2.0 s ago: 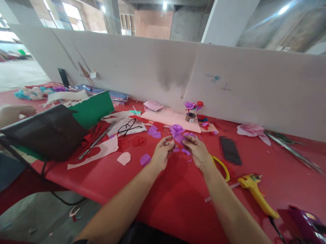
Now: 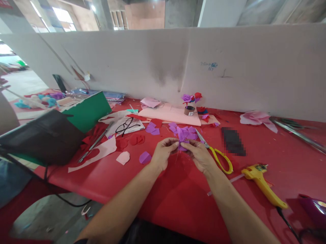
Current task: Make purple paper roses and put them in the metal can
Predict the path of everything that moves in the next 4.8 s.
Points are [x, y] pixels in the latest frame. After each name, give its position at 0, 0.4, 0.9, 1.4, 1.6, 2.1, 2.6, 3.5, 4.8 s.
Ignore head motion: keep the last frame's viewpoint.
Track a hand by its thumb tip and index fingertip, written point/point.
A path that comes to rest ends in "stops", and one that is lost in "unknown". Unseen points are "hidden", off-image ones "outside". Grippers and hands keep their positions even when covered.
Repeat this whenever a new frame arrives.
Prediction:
purple paper rose: [182, 136] [182, 135] [184, 134] [183, 135] [184, 135] [185, 134] [187, 134] [171, 129] [171, 130]
left hand: [181, 143]/[178, 142] [181, 143]/[178, 143] [181, 141]/[178, 141] [181, 144]/[179, 140] [181, 144]/[179, 139] [181, 144]/[183, 137] [178, 146]/[183, 136] [179, 142]/[176, 144] [178, 140]/[177, 141]
right hand: [181, 144]/[181, 142] [181, 143]/[182, 142] [183, 141]/[183, 140] [185, 140]/[185, 138] [185, 139]/[186, 139] [186, 139]/[187, 138] [184, 140]/[185, 139] [183, 142]/[184, 136] [185, 140]/[185, 140]

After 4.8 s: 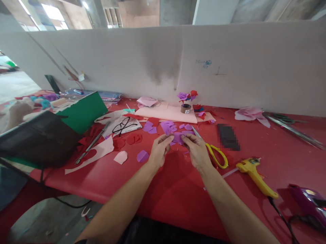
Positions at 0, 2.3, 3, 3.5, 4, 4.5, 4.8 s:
purple paper rose: [167, 128] hidden hidden [178, 138] [174, 136] [175, 132] [176, 133]
yellow hot glue gun: [255, 175] [198, 159] [199, 159] [204, 158] [247, 160] [247, 172] [247, 172]
purple paper petal: [177, 138] hidden hidden [180, 154] [178, 148] [182, 147] [183, 149]
right hand: [181, 137]/[181, 137] [192, 163]/[196, 172] [192, 163]/[198, 173] [197, 162]/[203, 172] [237, 165]/[242, 166] [201, 145]/[196, 142] [184, 146]/[184, 149]

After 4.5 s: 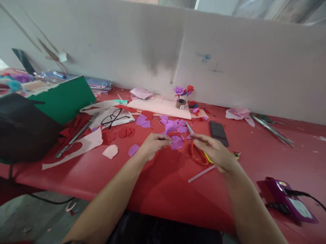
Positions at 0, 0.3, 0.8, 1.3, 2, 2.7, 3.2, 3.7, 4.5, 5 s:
purple paper rose: [171, 127] [171, 128] [167, 123] [181, 132] [182, 130] [181, 129] [181, 129] [181, 128] [180, 128] [183, 128]
left hand: [172, 144]/[172, 144] [174, 144]/[173, 144] [167, 132]/[170, 138] [177, 139]/[178, 147] [176, 139]/[176, 139] [175, 138]/[173, 137] [173, 138]/[173, 138] [171, 137]/[173, 138] [174, 138]/[174, 136] [176, 140]/[177, 135]
right hand: [196, 141]/[191, 138] [179, 142]/[178, 144] [184, 137]/[184, 139] [183, 136]/[184, 138] [184, 136]/[185, 136] [183, 136]/[183, 136] [183, 136]/[184, 137] [183, 138]/[184, 137] [182, 143]/[182, 138] [182, 139]/[184, 137]

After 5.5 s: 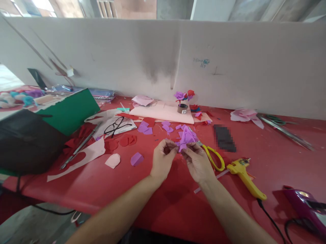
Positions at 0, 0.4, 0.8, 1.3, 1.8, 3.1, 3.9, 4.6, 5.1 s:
left hand: [177, 149]/[176, 147] [180, 149]/[178, 148] [184, 151]/[185, 150] [184, 151]/[185, 148] [185, 151]/[185, 148] [185, 152]/[186, 150] [182, 153]/[186, 150] [185, 155]/[189, 154] [185, 153]/[188, 152]
right hand: [184, 148]/[189, 145] [184, 148]/[191, 144] [187, 146]/[189, 143] [186, 146]/[188, 144] [185, 148]/[185, 145] [184, 149]/[184, 148] [183, 149]/[186, 146] [186, 148]/[185, 151] [185, 148]/[186, 145]

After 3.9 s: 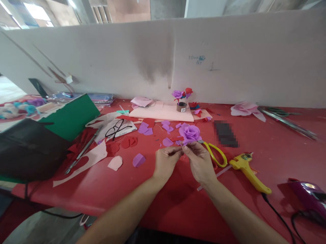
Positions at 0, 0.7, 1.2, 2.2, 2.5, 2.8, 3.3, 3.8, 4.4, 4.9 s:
purple paper rose: [190, 134] [190, 134] [186, 132] [191, 134] [189, 134] [190, 138] [187, 144] [186, 145] [187, 133] [191, 137]
left hand: [183, 151]/[186, 148] [186, 153]/[189, 152] [185, 152]/[188, 150] [184, 154]/[188, 153] [184, 153]/[188, 152] [182, 152]/[185, 149] [178, 153]/[184, 153] [183, 153]/[186, 151] [186, 153]/[190, 151] [186, 154]/[190, 153]
right hand: [183, 148]/[186, 144] [186, 146]/[185, 150] [185, 147]/[186, 143] [186, 147]/[184, 147] [184, 147]/[182, 146] [185, 148]/[183, 146] [188, 151]/[184, 152] [190, 151]/[184, 151] [186, 146]/[182, 145] [185, 147]/[183, 152]

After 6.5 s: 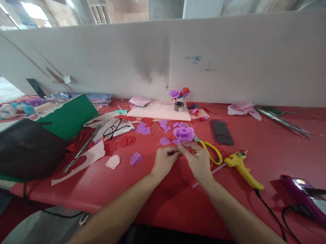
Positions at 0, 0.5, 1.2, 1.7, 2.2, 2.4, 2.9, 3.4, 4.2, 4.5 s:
left hand: [181, 153]/[184, 153] [181, 153]/[186, 152] [182, 153]/[186, 153] [182, 154]/[185, 153] [183, 153]/[185, 152] [184, 154]/[186, 152] [182, 154]/[185, 153] [183, 152]/[186, 151] [177, 147]/[178, 146] [176, 145]/[175, 145]

